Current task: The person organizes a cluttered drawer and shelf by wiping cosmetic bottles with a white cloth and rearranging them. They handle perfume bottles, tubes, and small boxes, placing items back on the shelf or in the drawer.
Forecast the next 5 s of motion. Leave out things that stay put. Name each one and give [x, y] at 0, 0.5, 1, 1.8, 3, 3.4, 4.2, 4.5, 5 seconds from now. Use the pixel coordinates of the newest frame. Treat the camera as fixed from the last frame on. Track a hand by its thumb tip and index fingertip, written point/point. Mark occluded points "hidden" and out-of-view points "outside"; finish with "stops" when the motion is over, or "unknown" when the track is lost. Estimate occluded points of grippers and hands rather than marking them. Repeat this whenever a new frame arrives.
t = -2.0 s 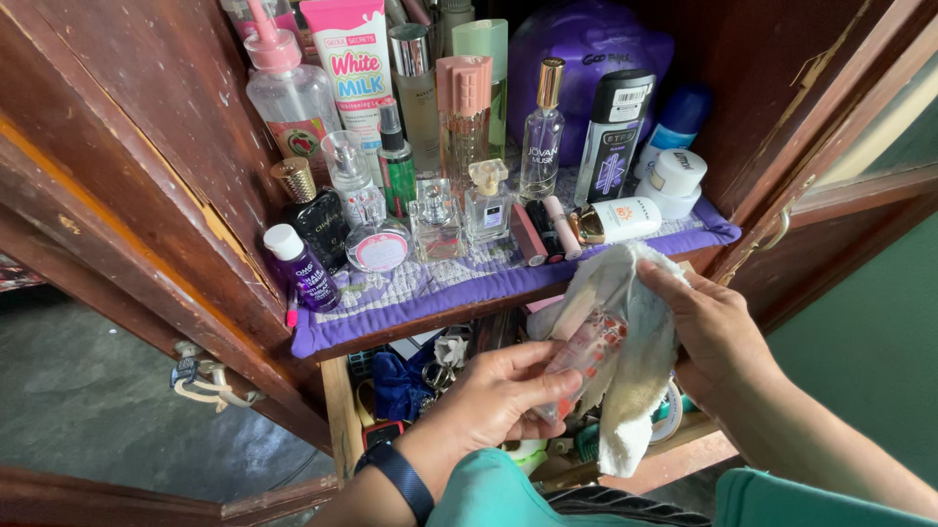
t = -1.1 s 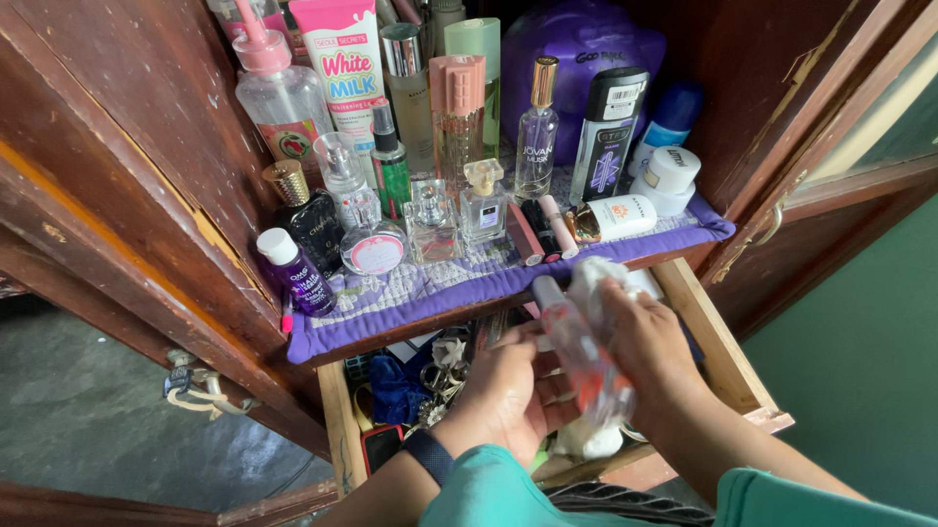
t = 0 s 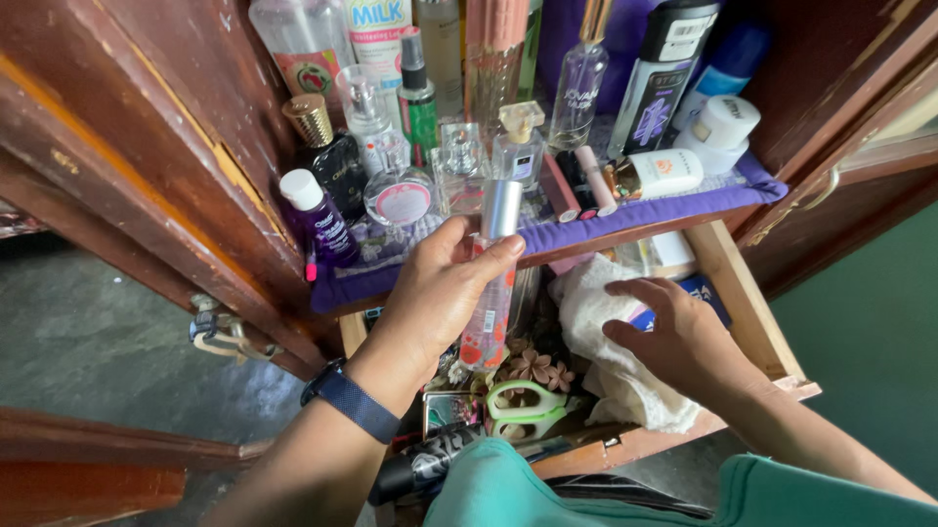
clear red-patterned spray bottle with silver cap: [491, 278] [517, 295] [677, 190] [766, 66] [706, 62] stops
left hand: [514, 246]/[507, 235] [533, 282]/[509, 251] [594, 182]/[593, 150] [682, 33]/outside [671, 19]/outside [687, 26]/outside [698, 14]/outside [706, 11]/outside [708, 18]/outside
right hand: [603, 329]/[611, 289] [494, 313]/[505, 256] [694, 155]/[695, 155] [794, 33]/outside [728, 17]/outside [724, 30]/outside [718, 50]/outside [715, 45]/outside [711, 69]/outside

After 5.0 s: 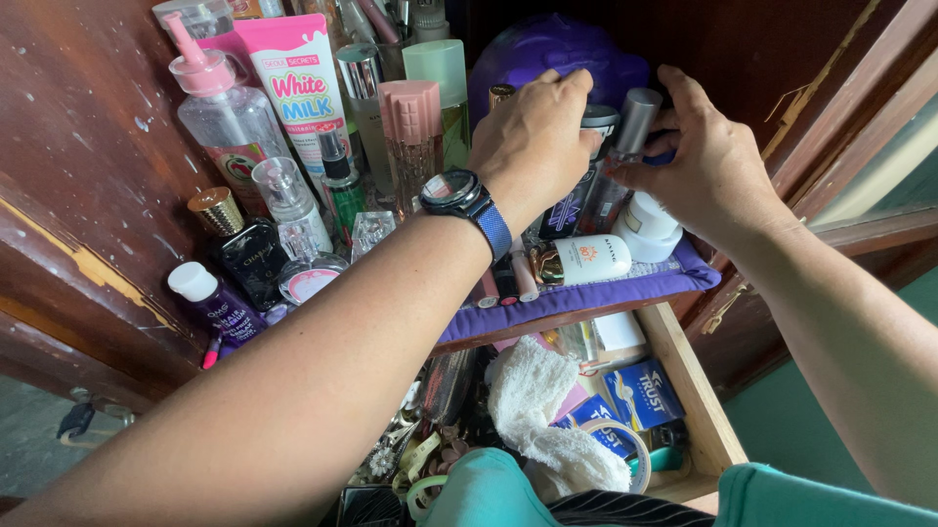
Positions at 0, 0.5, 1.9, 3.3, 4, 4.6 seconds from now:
white cloth: [545, 419] [545, 419] [545, 419] [519, 453] [429, 446] [516, 433]
black body spray can: hidden hidden hidden hidden [448, 471] [505, 456]
left hand: [596, 134]/[579, 94] [591, 128]/[578, 98] [521, 355]/[520, 346] outside/[382, 525] [454, 426]/[472, 413] [530, 398]/[542, 426]
right hand: [610, 176]/[670, 67] [607, 176]/[662, 82] [659, 274]/[664, 253] [495, 423]/[508, 405] [414, 402]/[414, 387] [531, 340]/[524, 337]

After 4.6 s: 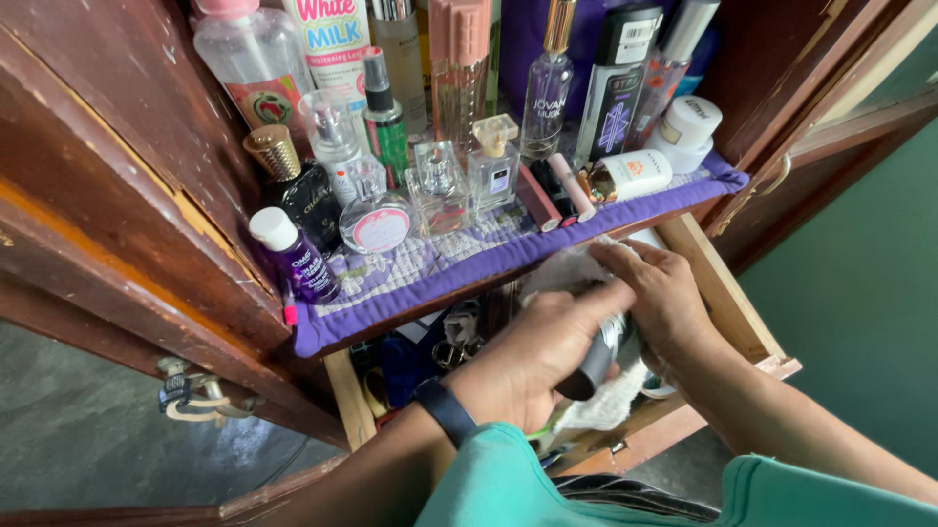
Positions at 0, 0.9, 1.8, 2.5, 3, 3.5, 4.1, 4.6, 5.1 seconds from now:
white cloth: [594, 337] [663, 338] [735, 304] [737, 285] [708, 306] [680, 352] [707, 416] stops
black body spray can: [594, 356] [638, 297] [639, 253] [636, 212] [611, 197] [587, 219] [548, 269] [577, 294] [584, 275]
left hand: [618, 296]/[621, 325] [637, 289]/[613, 302] [661, 253]/[629, 226] [649, 236]/[625, 233] [633, 238]/[600, 224] [618, 251]/[534, 160] [572, 299]/[526, 266] [584, 298]/[572, 285] [576, 244]/[567, 253]
right hand: [603, 246]/[587, 248] [658, 225]/[624, 233] [652, 196]/[641, 182] [693, 163]/[630, 193] [665, 231]/[611, 255] [627, 261]/[578, 284] [594, 310]/[580, 258] [608, 210]/[571, 196] [613, 197]/[602, 197]

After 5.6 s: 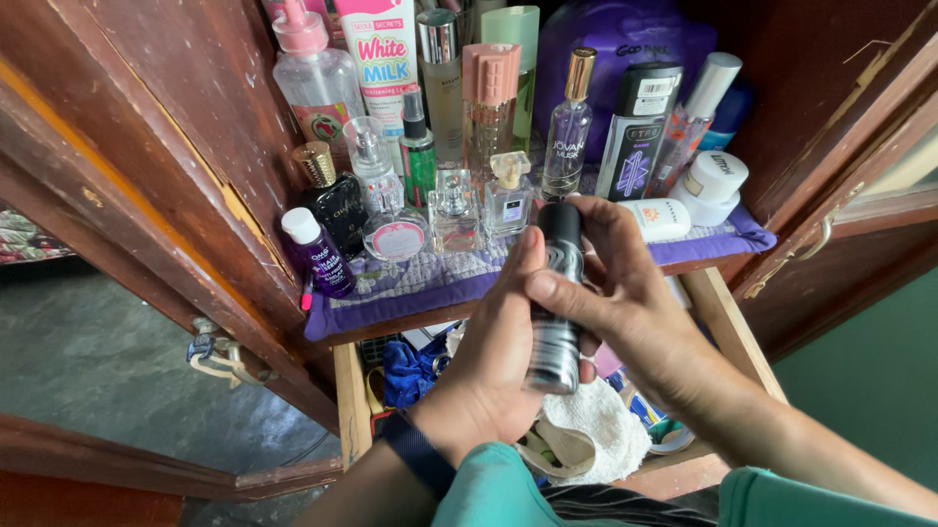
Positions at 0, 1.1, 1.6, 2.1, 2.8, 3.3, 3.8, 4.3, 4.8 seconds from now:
white cloth: [594, 432] [569, 356] [569, 380] [575, 381] [611, 321] [594, 380] [604, 339] [645, 285] [595, 308]
black body spray can: [557, 300] [504, 295] [566, 283] [549, 260] [576, 239] [587, 252] [582, 224] [592, 320] [570, 293]
left hand: [525, 229]/[580, 249] [520, 274]/[494, 260] [569, 266]/[551, 261] [523, 237]/[515, 203] [584, 230]/[569, 198] [578, 226]/[577, 210] [584, 212]/[589, 199] [569, 230]/[607, 239] [550, 220]/[570, 234]
right hand: [537, 277]/[559, 202] [604, 279]/[586, 285] [603, 263]/[568, 259] [592, 284]/[565, 259] [619, 212]/[588, 208] [613, 248]/[572, 260] [609, 243]/[580, 217] [627, 192]/[594, 201] [595, 241]/[569, 205]

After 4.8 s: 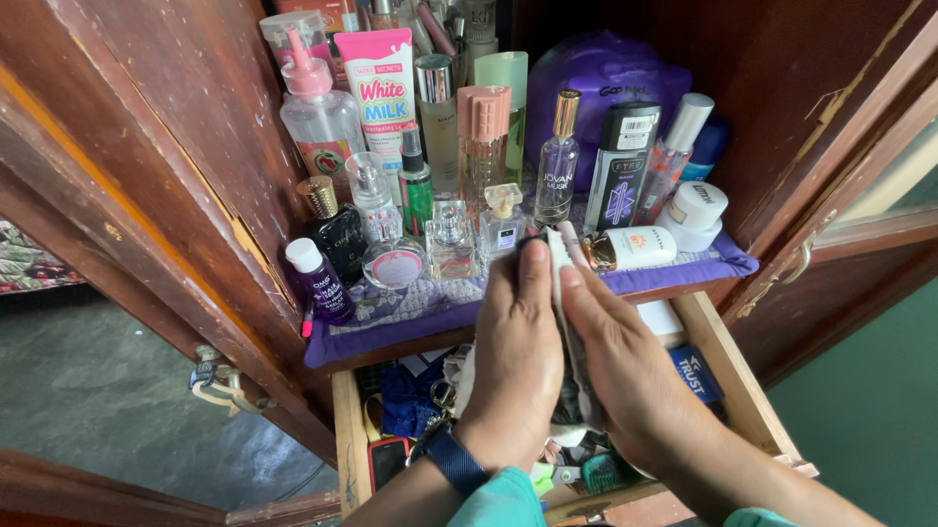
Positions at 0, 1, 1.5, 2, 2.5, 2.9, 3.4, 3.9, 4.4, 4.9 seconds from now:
white cloth: [572, 337] [540, 360] [535, 430] stops
black body spray can: [551, 322] [487, 290] [395, 312] [475, 291] [489, 282] [491, 283] [484, 391] [504, 492] stops
round glass perfume bottle with pink label: [394, 263] [394, 263] [394, 263] [394, 263] [394, 263] [394, 263] [394, 263] [394, 263] [385, 270] [376, 283]
left hand: [531, 254]/[552, 266] [418, 181]/[445, 200] [424, 245]/[410, 229] [458, 234]/[438, 178] [438, 253]/[441, 222] [421, 213]/[454, 180] [411, 183]/[428, 165] [405, 184]/[416, 167] [371, 188]/[384, 165] [351, 224]/[357, 198]
right hand: [573, 273]/[549, 239] [538, 360]/[534, 316] [516, 360]/[508, 308] [489, 316]/[509, 264] [496, 310]/[513, 256] [497, 309]/[512, 255] [509, 412]/[489, 365] [432, 311]/[431, 267] [391, 271]/[406, 247] [393, 278]/[406, 265]

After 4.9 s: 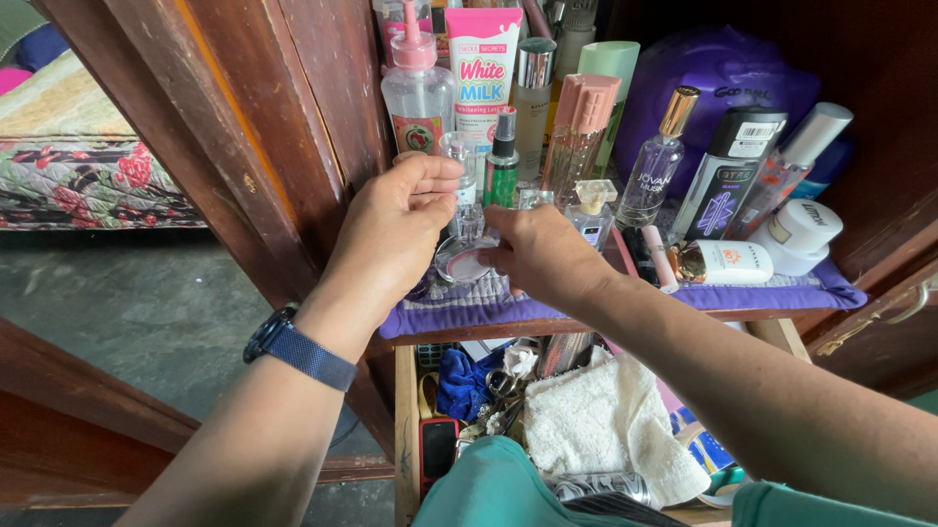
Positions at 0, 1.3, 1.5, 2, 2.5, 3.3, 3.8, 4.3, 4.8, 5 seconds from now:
black body spray can: [589, 490] [589, 490] [589, 490] [589, 490] [589, 490] [589, 490] [589, 490] [589, 490] [614, 480] [646, 413]
round glass perfume bottle with pink label: [465, 261] [476, 260] [478, 261] [483, 260] [496, 261] stops
square clear glass perfume bottle: [533, 205] [534, 232] [533, 232] [535, 235] [538, 236] [539, 237] [542, 245] [543, 242] [555, 230] [555, 230]
left hand: [455, 199]/[462, 173] [483, 255]/[501, 171] [483, 255]/[505, 170] [488, 257]/[515, 173] [542, 247]/[558, 168] [531, 259]/[536, 184] [577, 237]/[563, 186] [571, 233]/[570, 185] [593, 253]/[593, 226] [593, 323]/[586, 300]
right hand: [481, 258]/[495, 246] [526, 288]/[529, 257] [529, 287]/[531, 260] [555, 288]/[559, 261] [575, 291]/[578, 273] [599, 302]/[601, 286] [586, 322]/[588, 319] [596, 488]/[581, 454] [595, 509]/[583, 465] [613, 408]/[591, 386]

